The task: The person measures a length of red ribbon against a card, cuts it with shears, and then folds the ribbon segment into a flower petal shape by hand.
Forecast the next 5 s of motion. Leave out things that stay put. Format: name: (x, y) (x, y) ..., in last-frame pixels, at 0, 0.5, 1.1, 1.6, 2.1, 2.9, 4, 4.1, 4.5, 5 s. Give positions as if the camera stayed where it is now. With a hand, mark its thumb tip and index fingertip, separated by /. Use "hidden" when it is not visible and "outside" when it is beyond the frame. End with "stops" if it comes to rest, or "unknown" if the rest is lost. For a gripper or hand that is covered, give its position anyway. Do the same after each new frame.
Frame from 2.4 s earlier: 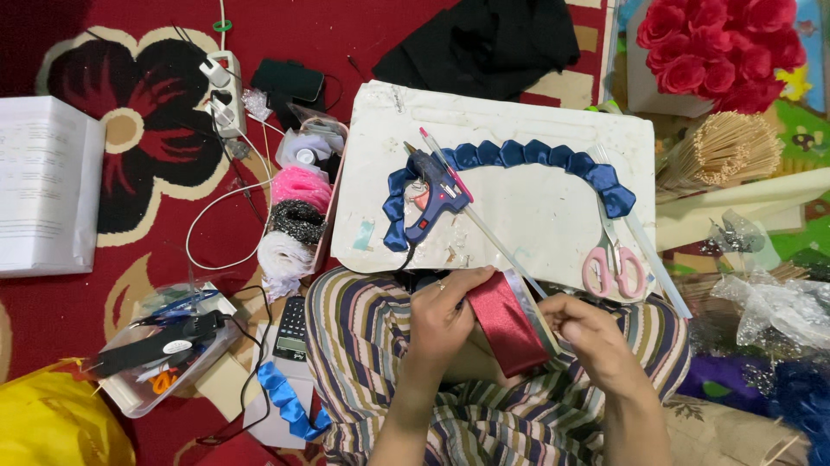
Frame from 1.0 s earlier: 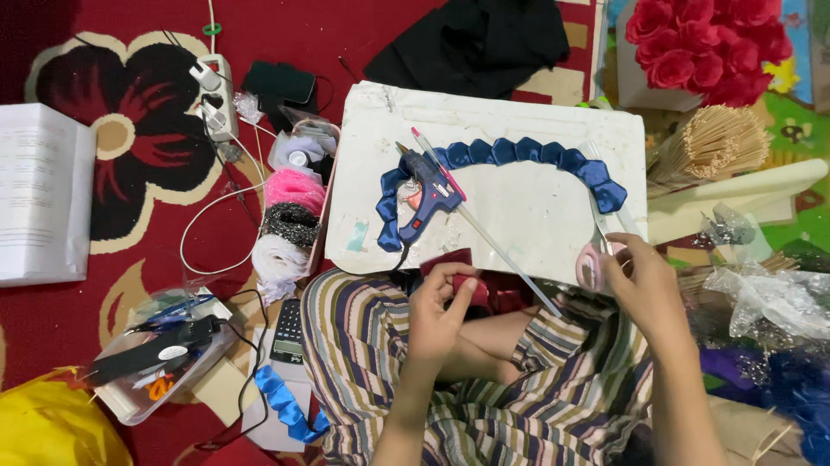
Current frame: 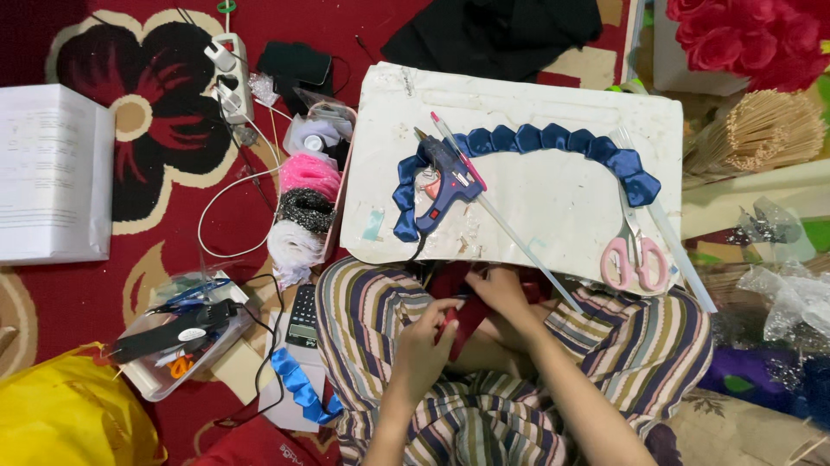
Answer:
red satin ribbon: (459, 315) (472, 318) (511, 307) (512, 298) (499, 290) (526, 304) (515, 284) (514, 283) (498, 257) (503, 253)
gold plastic card: hidden hidden (483, 314) (513, 318) (525, 309) (523, 306) (539, 279) (539, 277) (520, 255) (528, 254)
pink-handled shears: (632, 230) (632, 230) (632, 230) (632, 230) (632, 230) (632, 230) (635, 241) (637, 241) (651, 283) (659, 338)
left hand: (454, 319)/(461, 304) (438, 316)/(421, 284) (486, 313)/(500, 285) (504, 328)/(519, 270) (498, 309)/(494, 264) (524, 310)/(529, 304) (507, 302)/(510, 295) (507, 300)/(509, 295) (492, 286)/(498, 282) (489, 280)/(469, 241)
right hand: (469, 276)/(470, 280) (478, 298)/(471, 285) (529, 310)/(522, 279) (518, 305)/(531, 290) (508, 317)/(493, 300) (563, 299)/(536, 291) (618, 278)/(643, 251) (618, 278)/(647, 252) (649, 312)/(664, 296) (656, 385)/(647, 344)

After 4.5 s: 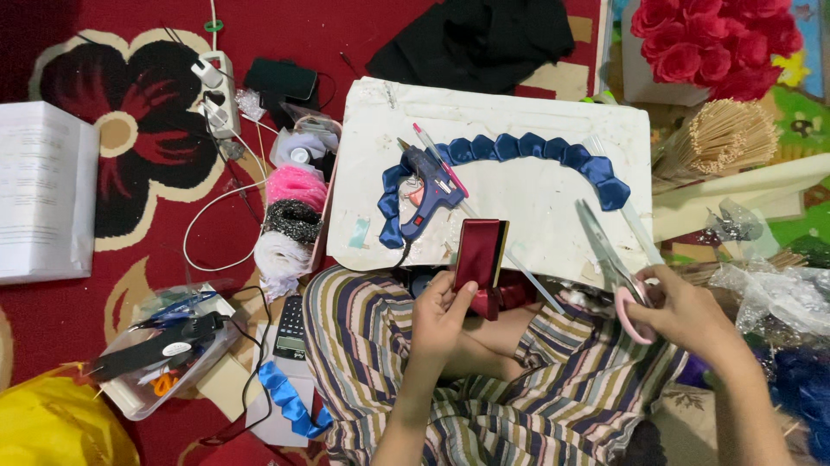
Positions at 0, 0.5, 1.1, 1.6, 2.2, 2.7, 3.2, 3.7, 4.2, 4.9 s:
red satin ribbon: (477, 256) (482, 252) (507, 272) (507, 274) (506, 271) (492, 265) (494, 266) (521, 255) (491, 291) (472, 294)
gold plastic card: (498, 254) (504, 251) (528, 277) (526, 280) (525, 276) (511, 269) (514, 271) (546, 253) (518, 290) (520, 299)
pink-handled shears: (622, 277) (633, 329) (567, 349) (569, 348) (569, 346) (654, 287) (595, 254) (602, 257) stops
left hand: (472, 284)/(478, 280) (469, 278)/(449, 242) (496, 313)/(504, 289) (494, 318)/(505, 290) (493, 314)/(505, 286) (482, 311)/(492, 279) (484, 314)/(494, 284) (510, 327)/(516, 286) (464, 287)/(474, 259) (490, 281)/(487, 293)
right hand: (623, 305)/(637, 290) (633, 376)/(623, 337) (603, 387)/(564, 353) (588, 378)/(569, 354) (595, 379)/(572, 354) (675, 322)/(664, 292) (603, 278)/(610, 263) (527, 280)/(524, 272) (498, 314)/(500, 305) (532, 317)/(530, 310)

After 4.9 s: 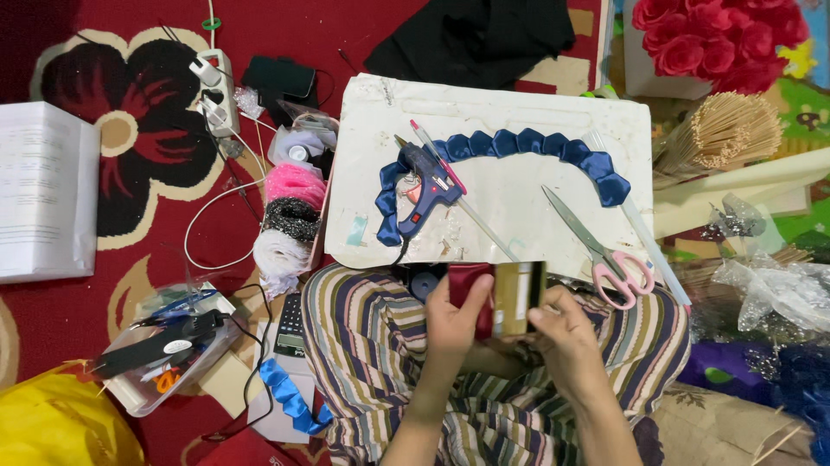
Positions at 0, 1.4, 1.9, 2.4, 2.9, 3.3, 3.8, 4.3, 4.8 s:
red satin ribbon: (469, 293) (457, 300) (474, 319) (490, 323) (474, 318) (491, 323) (504, 330) stops
gold plastic card: (517, 298) (534, 236) stops
pink-handled shears: (602, 254) (578, 342) (551, 371) (550, 346) (536, 339) (535, 332) (540, 335) (534, 332) (534, 331)
left hand: (487, 279)/(485, 292) (433, 264)/(470, 291) (477, 298)/(490, 293) (491, 321)/(498, 336) (473, 313)/(482, 331) (490, 320)/(492, 340) (503, 329)/(496, 353) (503, 328)/(504, 352) (507, 330)/(493, 353)
right hand: (531, 315)/(529, 309) (586, 391)/(569, 359) (604, 389)/(558, 407) (625, 370)/(537, 368) (595, 364)/(532, 367) (597, 354)/(521, 333) (594, 366)/(524, 361) (593, 343)/(521, 352) (592, 343)/(515, 343)

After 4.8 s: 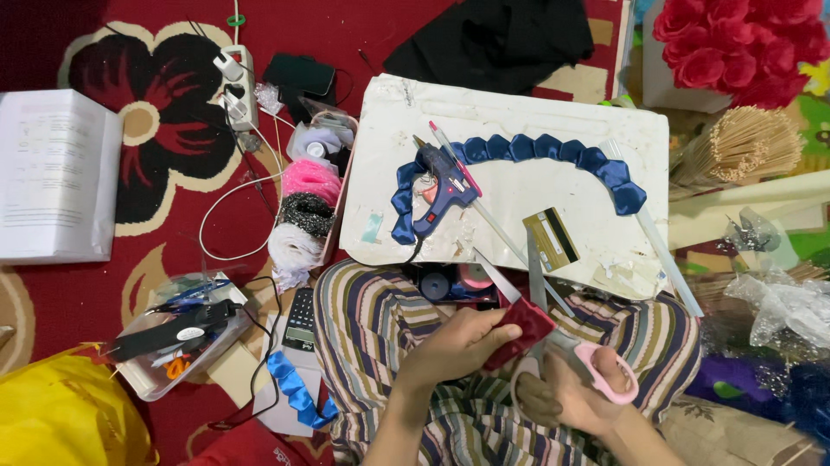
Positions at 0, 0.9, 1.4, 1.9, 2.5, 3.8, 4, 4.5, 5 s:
red satin ribbon: (519, 330) (492, 323) (488, 330) (501, 338) (478, 306) (477, 327) (480, 328) (474, 318) (486, 331)
pink-handled shears: (547, 334) (531, 338) (545, 325) (518, 297) (516, 314) (536, 340) (530, 341) (534, 345) (537, 349)
left hand: (521, 331)/(505, 355) (491, 320)/(473, 341) (483, 327)/(473, 345) (508, 345)/(489, 357) (477, 286)/(483, 274) (482, 312)/(494, 297) (488, 315)/(449, 320) (477, 308)/(484, 316) (495, 324)/(446, 326)
right hand: (604, 349)/(527, 346) (575, 369)/(520, 372) (585, 359)/(527, 348) (511, 330)/(510, 292) (492, 349)/(500, 305) (595, 377)/(539, 375) (589, 385)/(527, 372) (576, 406)/(571, 408) (586, 382)/(511, 347)

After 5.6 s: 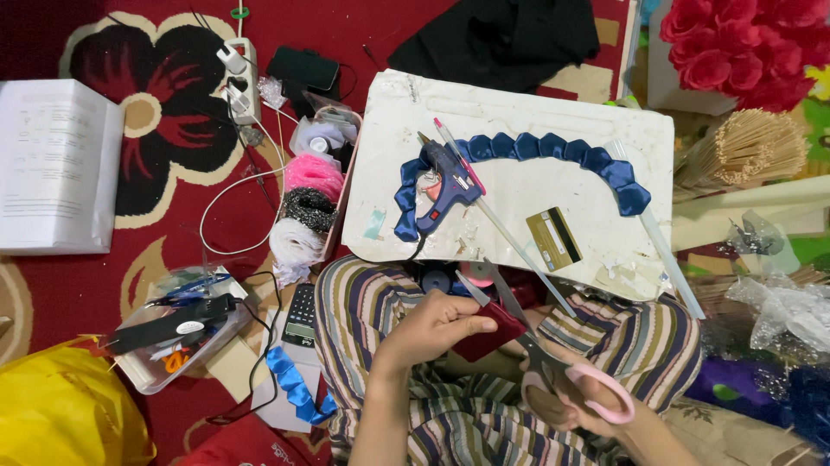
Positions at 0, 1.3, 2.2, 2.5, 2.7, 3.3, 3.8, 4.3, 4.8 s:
red satin ribbon: (489, 331) (491, 333) (474, 298) (486, 294) (489, 293) (488, 290) (491, 293) (507, 289) (524, 280)
pink-handled shears: (536, 349) (528, 344) (611, 263) stops
left hand: (497, 322)/(452, 333) (500, 323)/(463, 336) (450, 274)/(481, 267) (462, 273)/(484, 263) (464, 274)/(483, 267) (451, 274)/(487, 261) (480, 293)/(497, 268) (483, 286)/(494, 277) (502, 291)/(510, 277)
right hand: (582, 379)/(539, 399) (570, 363)/(510, 363) (621, 294)/(633, 275) (559, 280)/(552, 271) (498, 297)/(501, 282) (499, 307)/(501, 302) (505, 307)/(505, 306) (536, 306)/(536, 293) (551, 293)/(545, 284)

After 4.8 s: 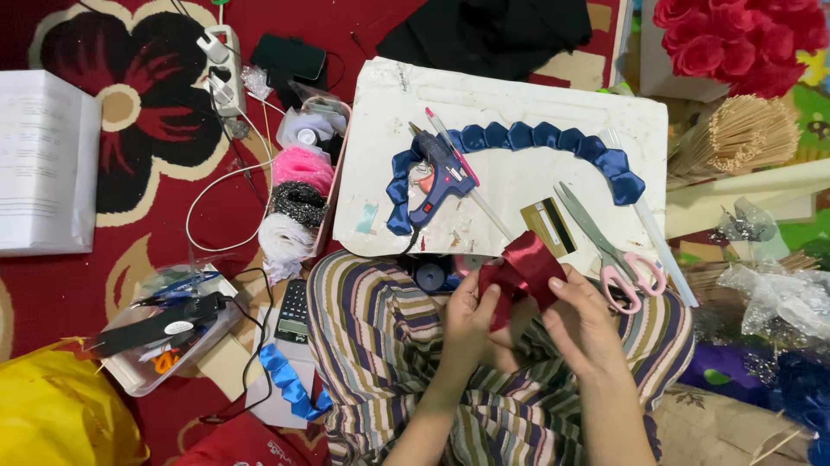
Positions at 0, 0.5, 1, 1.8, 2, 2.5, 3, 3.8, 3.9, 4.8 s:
red satin ribbon: (521, 272) (505, 284) (492, 290) (468, 283) (467, 284) (463, 276) (465, 277) (476, 303) (475, 306) (468, 317)
pink-handled shears: (611, 251) (611, 251) (611, 251) (605, 255) (611, 268) (561, 386) (540, 360) (544, 355) (546, 357) (542, 342)
left hand: (499, 284)/(506, 268) (489, 278)/(500, 268) (501, 287)/(517, 271) (449, 263)/(476, 245) (445, 262)/(476, 245) (438, 254)/(464, 235) (442, 259)/(469, 239) (471, 297)/(485, 302) (471, 301)/(489, 304) (481, 313)/(488, 326)
right hand: (549, 285)/(542, 276) (520, 295)/(527, 289) (505, 311)/(508, 305) (612, 294)/(633, 249) (614, 306)/(618, 276) (641, 433)/(556, 419) (580, 377)/(529, 398) (600, 380)/(543, 396) (602, 378)/(541, 394) (598, 361)/(540, 384)

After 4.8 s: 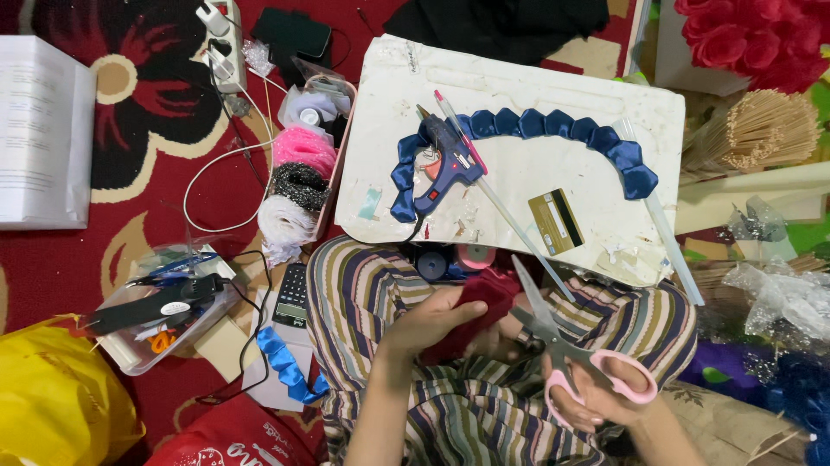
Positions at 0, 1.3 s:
red satin ribbon: (475, 311) (493, 330)
pink-handled shears: (556, 343) (577, 308)
left hand: (488, 308)/(495, 320) (504, 333)/(510, 344)
right hand: (607, 361)/(546, 381) (597, 329)/(570, 327)

